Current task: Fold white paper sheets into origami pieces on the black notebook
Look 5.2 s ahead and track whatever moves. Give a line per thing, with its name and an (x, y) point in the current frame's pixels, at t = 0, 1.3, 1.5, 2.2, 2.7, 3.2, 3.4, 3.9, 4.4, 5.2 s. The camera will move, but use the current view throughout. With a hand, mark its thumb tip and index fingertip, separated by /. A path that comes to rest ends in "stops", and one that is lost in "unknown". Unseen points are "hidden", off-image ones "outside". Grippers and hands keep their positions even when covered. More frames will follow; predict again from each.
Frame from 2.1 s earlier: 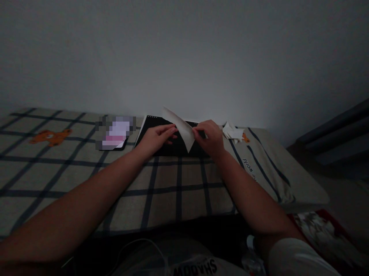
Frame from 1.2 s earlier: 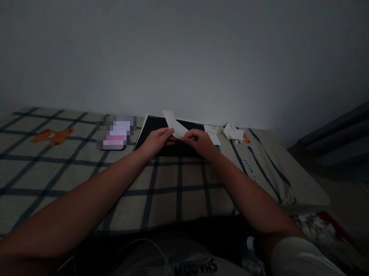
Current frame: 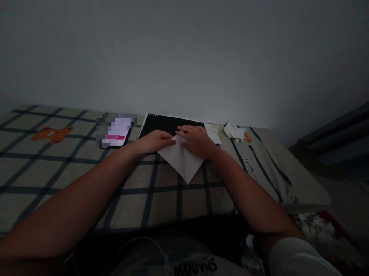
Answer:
large white paper sheet: (183, 159) (169, 154) (169, 153) (172, 158) (169, 155) (173, 155) (177, 152) (178, 154) (179, 142) (179, 137)
left hand: (177, 142)/(173, 148) (174, 138)/(174, 140) (173, 137)/(174, 139) (177, 142)/(178, 143) (173, 137)/(174, 139) (177, 140)/(177, 141) (179, 140)/(178, 140) (176, 137)/(175, 140) (163, 127)/(163, 127) (170, 131)/(173, 129)
right hand: (185, 144)/(175, 134) (190, 141)/(189, 141) (192, 141)/(192, 142) (184, 143)/(183, 143) (191, 142)/(192, 142) (184, 141)/(183, 141) (183, 141)/(183, 142) (186, 140)/(185, 141) (194, 135)/(194, 137) (193, 134)/(193, 135)

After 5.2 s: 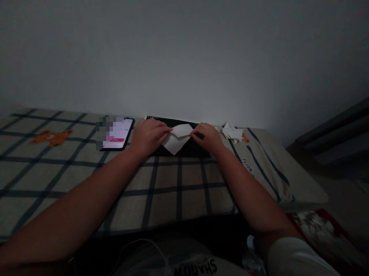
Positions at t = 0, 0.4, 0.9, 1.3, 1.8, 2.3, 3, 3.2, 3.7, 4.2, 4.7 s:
large white paper sheet: (178, 139) (183, 137) (178, 145) (180, 149) (184, 147) (177, 155) (173, 159) (173, 160) stops
left hand: (170, 133)/(172, 131) (179, 148)/(182, 148) (175, 134)/(174, 132) (180, 139)/(180, 133) (178, 143)/(181, 128) (176, 133)/(177, 132) (176, 134)/(175, 136) (175, 134)/(176, 136) (176, 135)/(175, 137) stops
right hand: (192, 135)/(192, 137) (190, 132)/(192, 128) (187, 134)/(189, 131) (183, 134)/(184, 132) (192, 126)/(192, 132) (185, 134)/(185, 132) (183, 134)/(185, 135) (183, 135)/(187, 136) (185, 132)/(189, 136) (183, 137)/(189, 140) (184, 137)/(189, 140)

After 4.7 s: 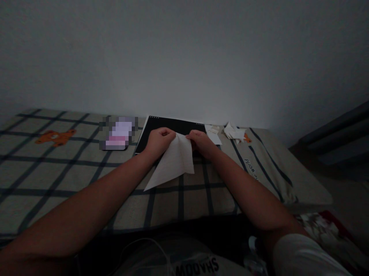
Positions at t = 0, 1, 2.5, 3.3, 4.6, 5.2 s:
large white paper sheet: (174, 161) (175, 157) (175, 155) (175, 156) (176, 152) (176, 152)
left hand: (175, 135)/(175, 137) (173, 133)/(174, 134) (178, 144)/(179, 141) stops
right hand: (186, 137)/(191, 139) (185, 134)/(187, 137) (185, 144)/(181, 138) stops

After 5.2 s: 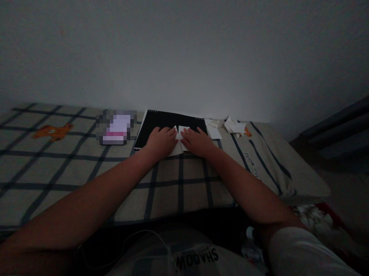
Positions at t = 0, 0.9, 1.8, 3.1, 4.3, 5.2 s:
large white paper sheet: (175, 146) (175, 143) (174, 142) (171, 136) (169, 133) (163, 133)
small white paper strip: (184, 136) (183, 134) (183, 134) (184, 133) (186, 132) (182, 128)
left hand: (177, 139)/(178, 133) (176, 139)/(178, 134) (177, 138)/(178, 134) (181, 143)/(180, 133) (180, 143)/(179, 135) (183, 145)/(178, 132)
right hand: (183, 140)/(180, 133) (184, 140)/(181, 133) (184, 139)/(180, 134) (191, 136)/(184, 133) stops

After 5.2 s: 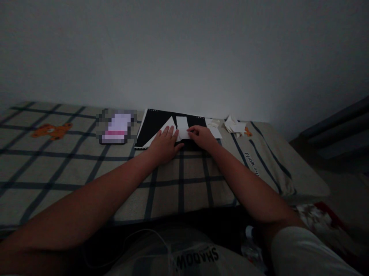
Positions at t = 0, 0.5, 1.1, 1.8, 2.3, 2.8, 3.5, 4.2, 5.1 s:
large white paper sheet: (164, 133) (164, 133) (164, 133) (166, 134) (178, 141) (174, 143) (172, 150) stops
left hand: (183, 144)/(178, 131) (186, 148)/(178, 131) (186, 148)/(178, 130) (187, 147)/(179, 134) (192, 148)/(187, 132) (180, 129)/(178, 129) (180, 132)/(177, 135) (182, 133)/(174, 139) (178, 130)/(173, 137)
right hand: (190, 134)/(187, 132) (191, 136)/(186, 131) (194, 136)/(188, 132) (188, 135)/(185, 134) (189, 131)/(189, 130) (185, 129)/(184, 129) (183, 133)/(182, 134) (182, 132)/(182, 134) (181, 132)/(181, 133)

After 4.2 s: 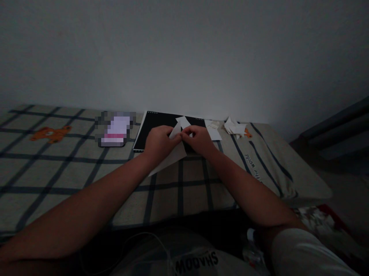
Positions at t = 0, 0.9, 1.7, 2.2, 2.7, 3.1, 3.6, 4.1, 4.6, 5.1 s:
large white paper sheet: (172, 153) (171, 151) (172, 148) (170, 145) (170, 142) (165, 142) (163, 138) (165, 134) stops
small white paper strip: (185, 124) (185, 124) (186, 125) (187, 128) (187, 128) (185, 128) (188, 129) (188, 130) (190, 133) (187, 137)
left hand: (181, 135)/(174, 142) (178, 133)/(172, 139) (177, 130)/(172, 137) (174, 127)/(171, 129) (174, 125)/(172, 127) (169, 127)/(160, 112) (178, 141)/(178, 137) (187, 147)/(191, 143) (186, 147)/(192, 145) unknown
right hand: (181, 134)/(182, 136) (180, 134)/(180, 135) (186, 132)/(186, 135) (194, 130)/(192, 132) (195, 131)/(192, 129) (190, 137)/(188, 135) (190, 134)/(190, 135) (202, 127)/(199, 129) (199, 133)/(195, 132) (187, 154)/(184, 147)

